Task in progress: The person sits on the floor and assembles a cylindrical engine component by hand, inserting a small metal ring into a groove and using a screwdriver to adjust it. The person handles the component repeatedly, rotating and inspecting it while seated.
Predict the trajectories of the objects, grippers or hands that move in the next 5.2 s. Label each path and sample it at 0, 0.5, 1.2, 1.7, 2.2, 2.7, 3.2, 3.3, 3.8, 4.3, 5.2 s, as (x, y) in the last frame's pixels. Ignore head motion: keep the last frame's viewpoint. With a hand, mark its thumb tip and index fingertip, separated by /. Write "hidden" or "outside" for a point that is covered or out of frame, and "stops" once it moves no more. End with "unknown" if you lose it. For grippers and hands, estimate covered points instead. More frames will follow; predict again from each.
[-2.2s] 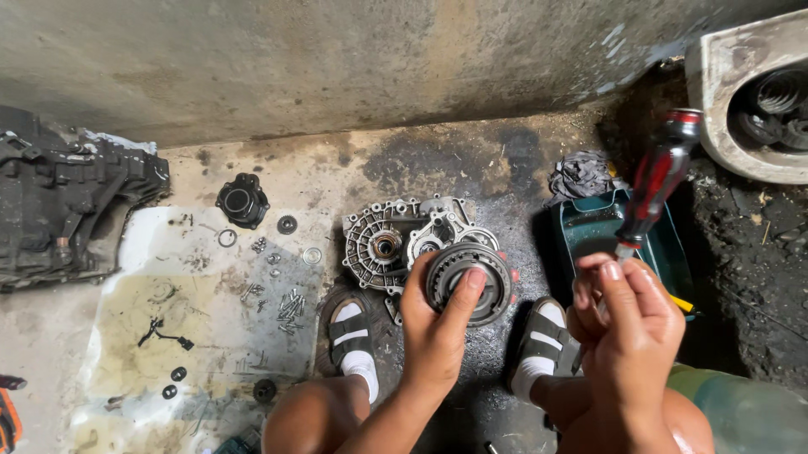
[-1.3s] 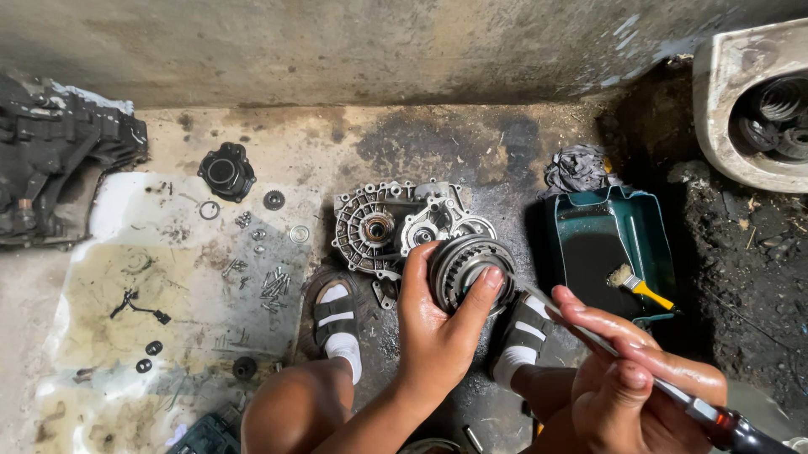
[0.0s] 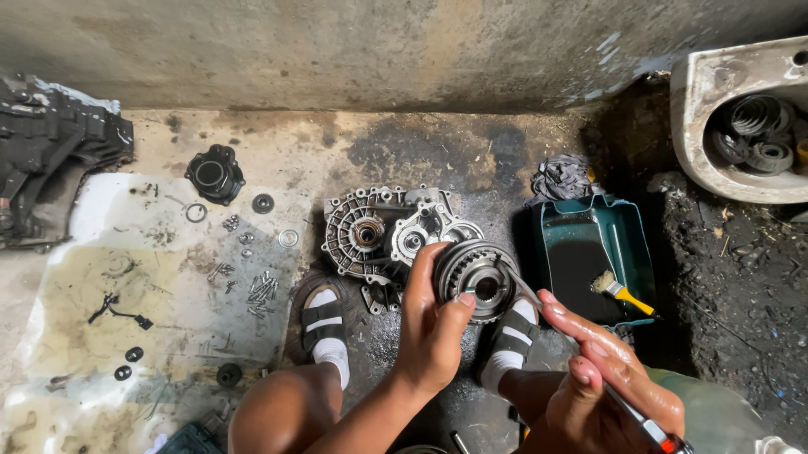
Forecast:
round metal gear and synchronizer assembly: (477, 281) (488, 288) (489, 292) (482, 309) (478, 295) (493, 289) (497, 295) (496, 296) (498, 287) (500, 282) (474, 306)
red and black screwdriver: (619, 397) (622, 405) (705, 319) (534, 256) (544, 262) (551, 271) (554, 275) (553, 276) (540, 266) (533, 263) (526, 273)
left hand: (466, 297)/(468, 252) (473, 295)/(472, 256) (462, 306)/(477, 260) (449, 300)/(472, 269) (459, 296)/(468, 251) (464, 298)/(479, 248) (468, 315)/(489, 247) (467, 317)/(488, 248) (474, 318)/(482, 241) (487, 316)/(479, 242) (473, 340)/(485, 270)
right hand: (602, 361)/(604, 343) (610, 358)/(620, 347) (727, 309)/(691, 315) (518, 304)/(504, 292) (500, 304)/(502, 288) (523, 303)/(509, 302) (522, 316)/(512, 303) (521, 319)/(511, 304) (528, 298)/(505, 310) (535, 290)/(511, 311) (491, 321)/(495, 316)

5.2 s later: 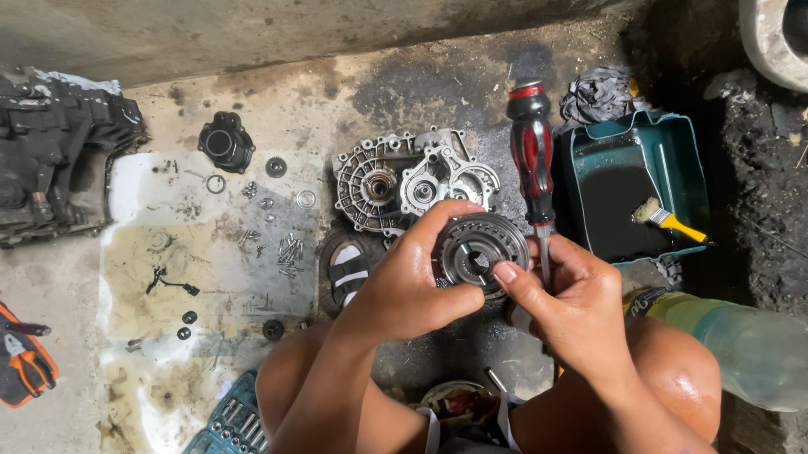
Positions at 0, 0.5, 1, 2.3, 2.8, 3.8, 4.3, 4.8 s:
round metal gear and synchronizer assembly: (481, 255) (485, 266) (492, 264) (388, 223) (418, 201) (519, 237) (527, 229) (531, 239)
left hand: (478, 292)/(489, 214) (477, 299)/(493, 242) (486, 301)/(501, 238) (367, 209)/(389, 200) (402, 186)/(419, 182) (515, 184)/(535, 200) (512, 182)/(534, 198) (518, 194)/(531, 214)
right hand: (502, 268)/(508, 262) (501, 280)/(515, 277) (514, 275)/(520, 271) (548, 311)/(549, 312) (478, 201)/(487, 200) (553, 291)/(531, 265) (539, 274)/(536, 186) (538, 294)/(556, 185)

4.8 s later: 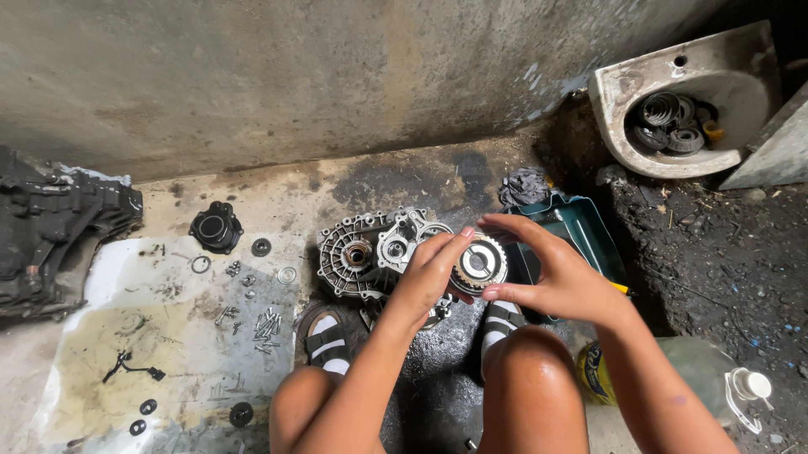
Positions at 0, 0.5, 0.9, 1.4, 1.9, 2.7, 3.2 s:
round metal gear and synchronizer assembly: (477, 262) (473, 268) (475, 269) (481, 261) (483, 254) (417, 241) (379, 285)
left hand: (464, 233)/(477, 251) (458, 228)/(476, 245) (464, 231)/(481, 257) (476, 253)/(483, 255) (482, 250)/(488, 242) (409, 236)/(417, 230) (369, 284)/(369, 272)
right hand: (486, 296)/(487, 219) (479, 301)/(466, 231) (492, 298)/(466, 241) (502, 276)/(473, 219) (510, 243)/(492, 253) (468, 208)/(453, 223) (421, 258)/(429, 264)

